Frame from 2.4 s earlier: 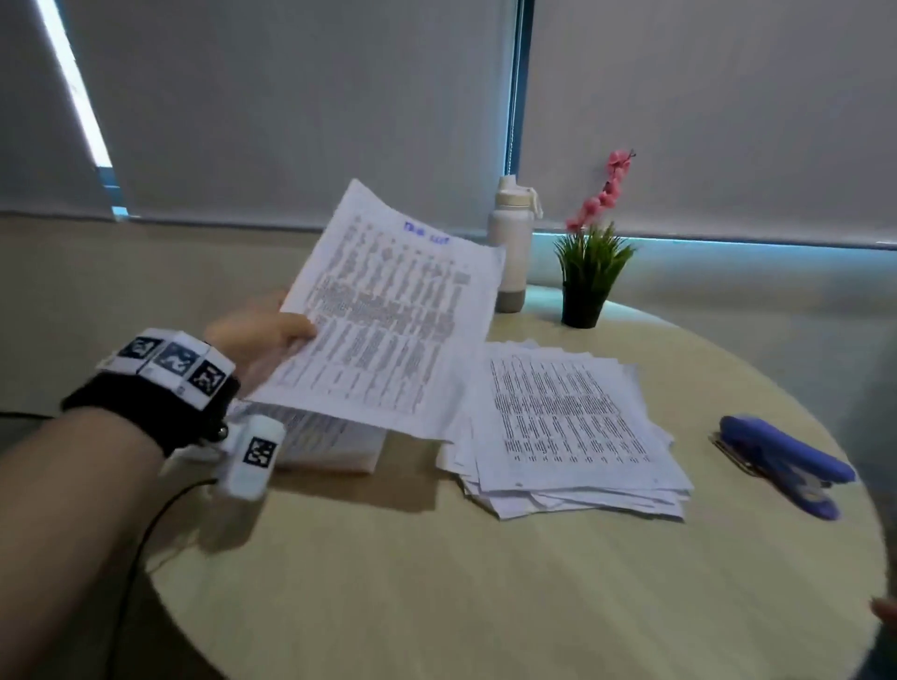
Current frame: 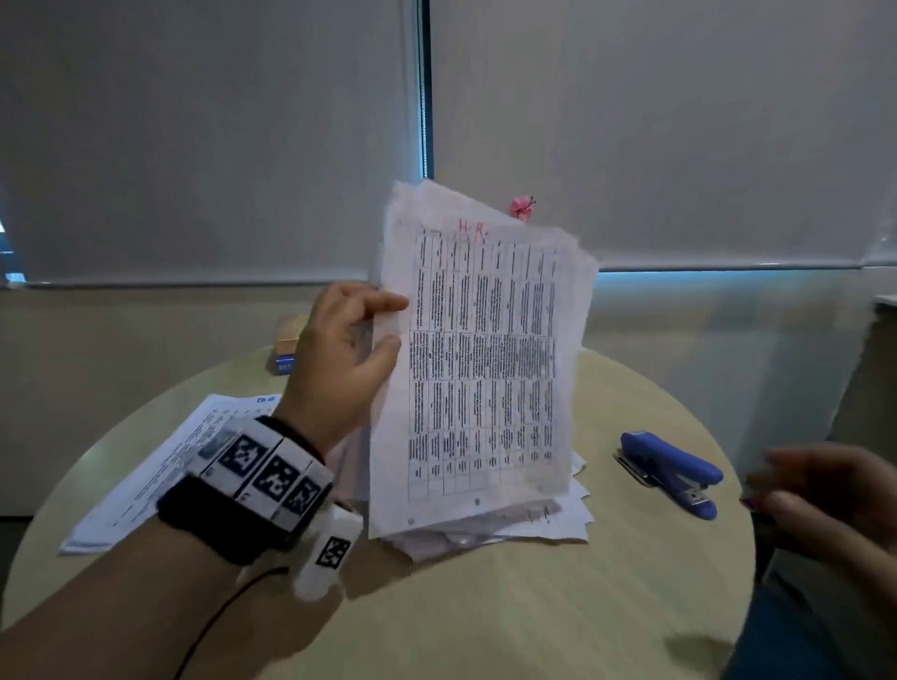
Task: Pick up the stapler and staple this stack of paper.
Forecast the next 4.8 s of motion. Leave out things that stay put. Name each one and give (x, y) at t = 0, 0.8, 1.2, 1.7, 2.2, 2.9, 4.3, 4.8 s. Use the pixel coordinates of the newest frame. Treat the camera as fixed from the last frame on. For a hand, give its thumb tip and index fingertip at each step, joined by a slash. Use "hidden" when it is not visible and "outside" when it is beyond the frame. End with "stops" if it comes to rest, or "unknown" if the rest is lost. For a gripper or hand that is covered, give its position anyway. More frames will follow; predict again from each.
paper stack with red "H.R." heading: hidden (522, 459) (522, 491) (495, 501) (487, 493) (479, 490) (483, 407) (508, 407)
blue stapler: (670, 470) (670, 470) (670, 470) (594, 386) (443, 411) (426, 397) (636, 459) (655, 452)

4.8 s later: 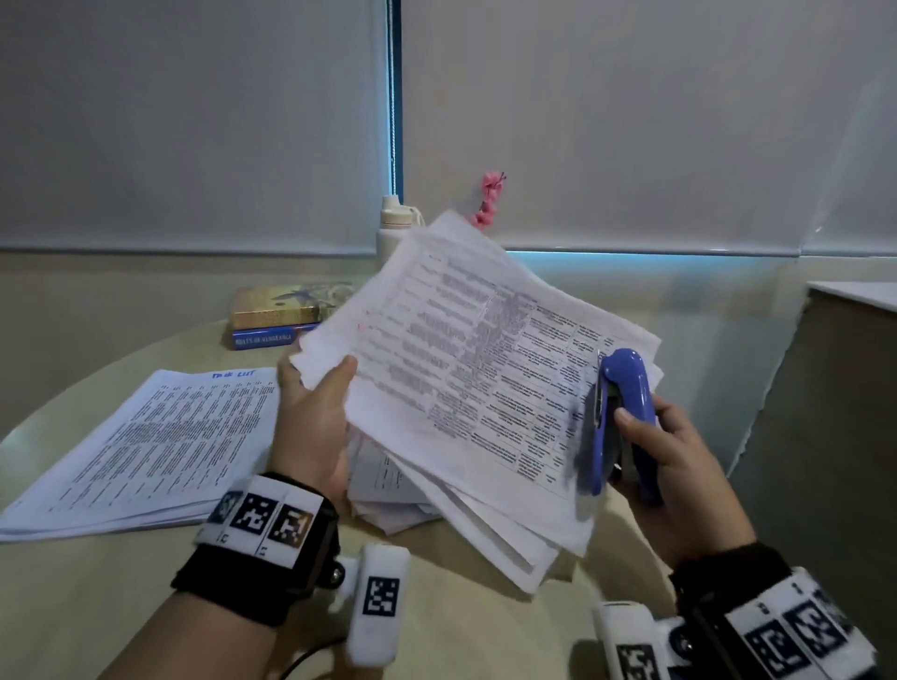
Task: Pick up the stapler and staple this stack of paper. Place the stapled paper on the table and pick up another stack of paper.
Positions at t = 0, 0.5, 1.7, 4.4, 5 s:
paper stack with red "H.R." heading: (484, 379) (470, 516) (451, 545) (399, 502) (429, 508)
blue stapler: (624, 421) (533, 414) (469, 405) (817, 658) (617, 420)
left hand: (348, 358)/(324, 335) (475, 410)/(471, 376) (442, 439)/(452, 411) (356, 413)/(363, 370) (380, 421)/(388, 411)
right hand: (610, 416)/(610, 393) (532, 423)/(518, 396) (480, 419)/(461, 380) (820, 645)/(812, 589) (618, 405)/(591, 380)

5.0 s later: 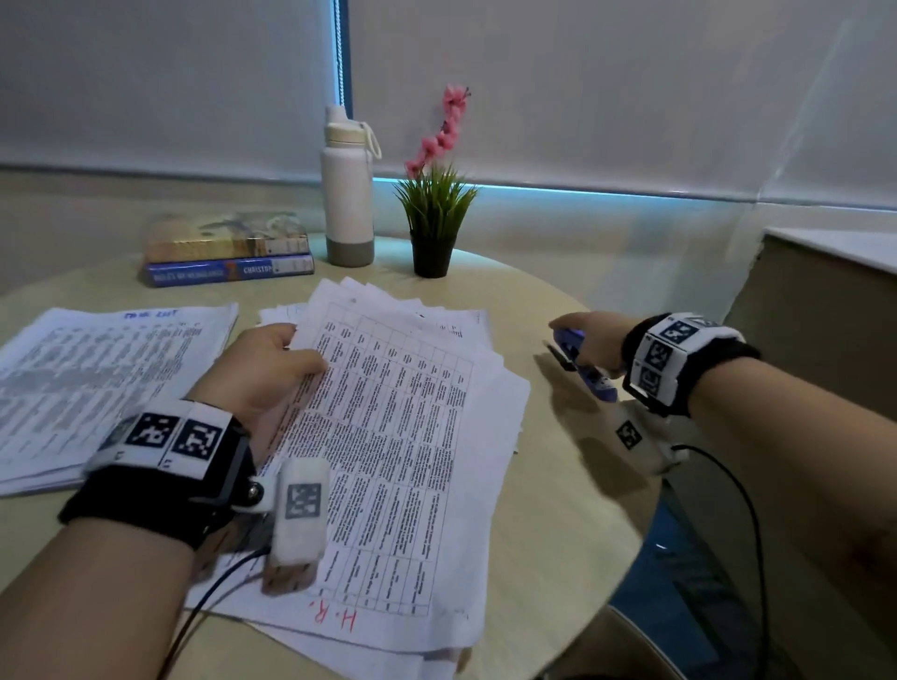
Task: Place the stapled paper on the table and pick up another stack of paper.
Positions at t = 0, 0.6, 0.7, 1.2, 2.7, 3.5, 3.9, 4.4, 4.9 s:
paper stack with red "H.R." heading: (381, 456) (387, 426) (392, 411) (443, 262) (469, 333) (472, 336) (472, 339) (476, 343) (456, 404)
blue stapler: (582, 360) (579, 365) (664, 371) stops
left hand: (323, 363)/(333, 352) (310, 334)/(325, 313) (306, 321)/(320, 299) (309, 274)/(294, 234) (360, 137)/(361, 55) (351, 166)/(358, 112) (356, 234)/(383, 221) (364, 274)/(381, 262) (354, 323)/(372, 306)
right hand: (584, 344)/(556, 320) (566, 359)/(563, 349) (612, 374)/(573, 370) (512, 383)/(518, 337) (602, 161)/(662, 68) (585, 205)/(576, 192) (546, 352)/(521, 325) (528, 401)/(514, 374) (525, 447)/(513, 433)

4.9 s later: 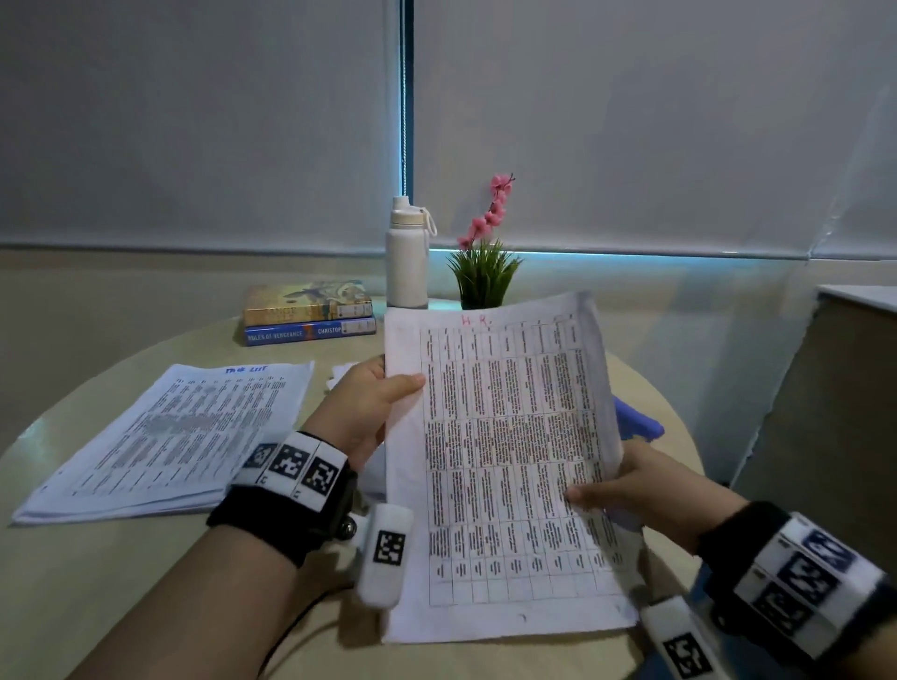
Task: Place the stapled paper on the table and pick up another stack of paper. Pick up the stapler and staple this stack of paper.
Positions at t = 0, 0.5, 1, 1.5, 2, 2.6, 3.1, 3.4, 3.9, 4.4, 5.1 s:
paper stack with red "H.R." heading: (505, 456) (481, 479) (485, 484) (490, 499) (487, 497) (488, 491) (481, 496) (489, 489) (525, 396) (443, 400) (178, 413)
blue stapler: (635, 423) (608, 424) (521, 280) (428, 299) (409, 309) (578, 330) (626, 431) (637, 435) stops
left hand: (419, 382)/(433, 368) (408, 416)/(422, 397) (419, 419)/(434, 404) (428, 420)/(438, 413) (434, 422)/(444, 411) (413, 425)/(430, 411) (407, 434)/(423, 421) (410, 429)/(431, 413) (432, 415)/(441, 389) unknown
right hand: (568, 498)/(556, 484) (605, 411)/(634, 417) (511, 249)/(515, 258) (412, 257)/(422, 273) (391, 280)/(403, 296) (562, 319)/(571, 322) (617, 428)/(641, 425) (598, 373)/(614, 367) (593, 403)/(577, 379) unknown

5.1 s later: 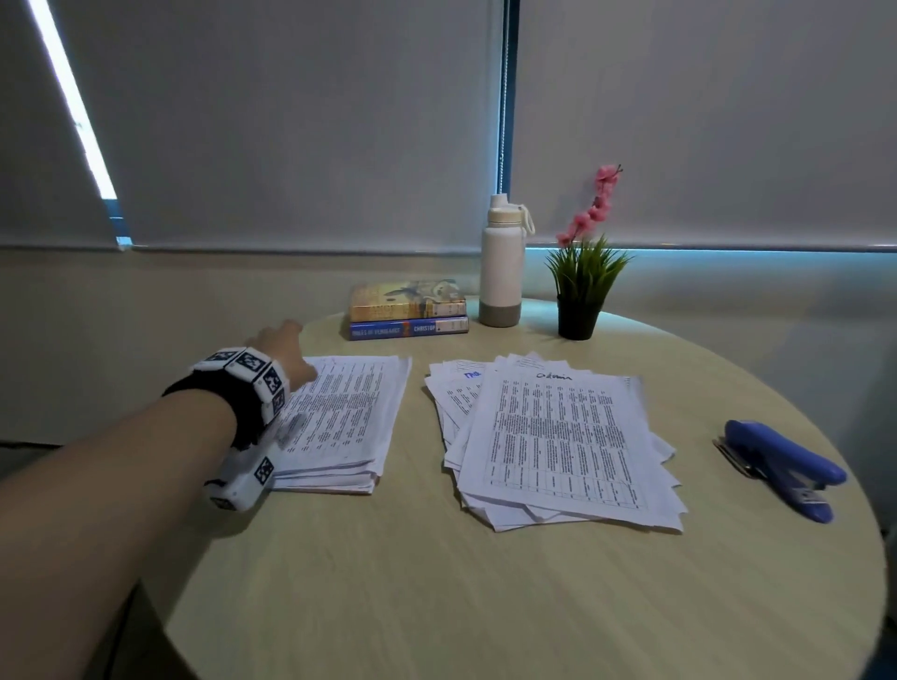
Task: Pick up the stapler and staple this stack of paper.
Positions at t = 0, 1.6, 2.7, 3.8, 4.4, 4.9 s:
paper stack with black "admin" heading: (563, 442) hidden (598, 536) (588, 539) (581, 533) (576, 531)
blue stapler: (781, 464) (781, 464) (781, 464) (544, 415) (528, 407) (525, 384)

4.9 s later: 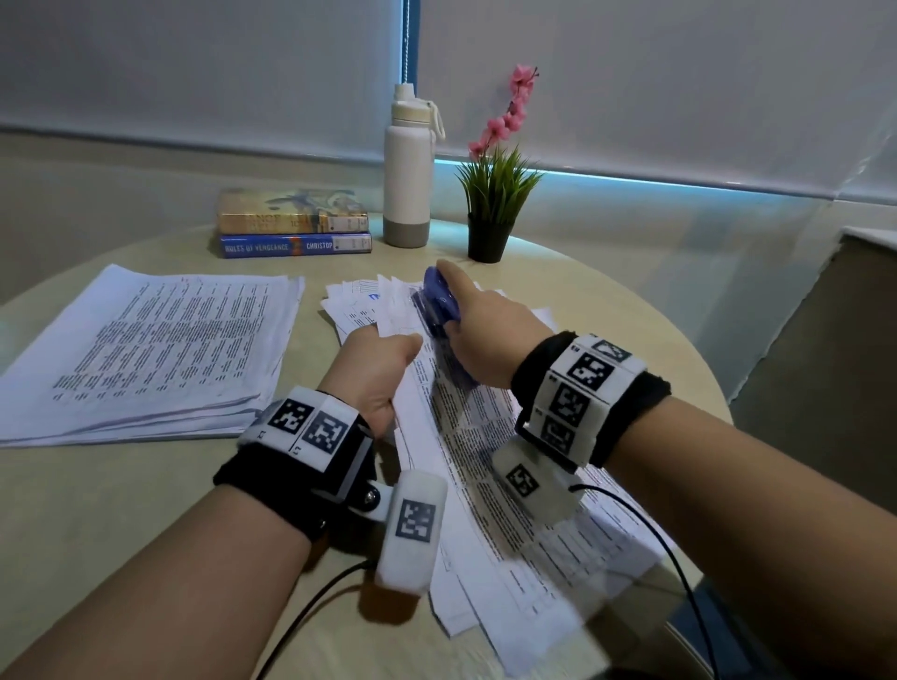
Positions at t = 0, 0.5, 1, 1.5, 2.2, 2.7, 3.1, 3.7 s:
paper stack with black "admin" heading: (491, 449) (485, 395) (515, 329) (544, 501) (526, 503) (510, 498) (498, 500) (486, 511)
blue stapler: (439, 300) (657, 364) (686, 390) (654, 397) (611, 381) (586, 358) (562, 342) (542, 327)
left hand: (416, 345)/(433, 328) (386, 304)/(402, 284) (379, 280)/(401, 260) (539, 367)/(529, 289) (516, 392)/(528, 378) (511, 380)/(522, 375) (507, 366)/(516, 358) (514, 374)/(512, 352)
right hand: (455, 319)/(438, 262) (658, 355)/(651, 359) (686, 386)/(647, 370) (655, 414)/(628, 396) (611, 391)/(602, 366) (598, 382)/(571, 340) (573, 372)/(562, 331) (552, 352)/(549, 314)

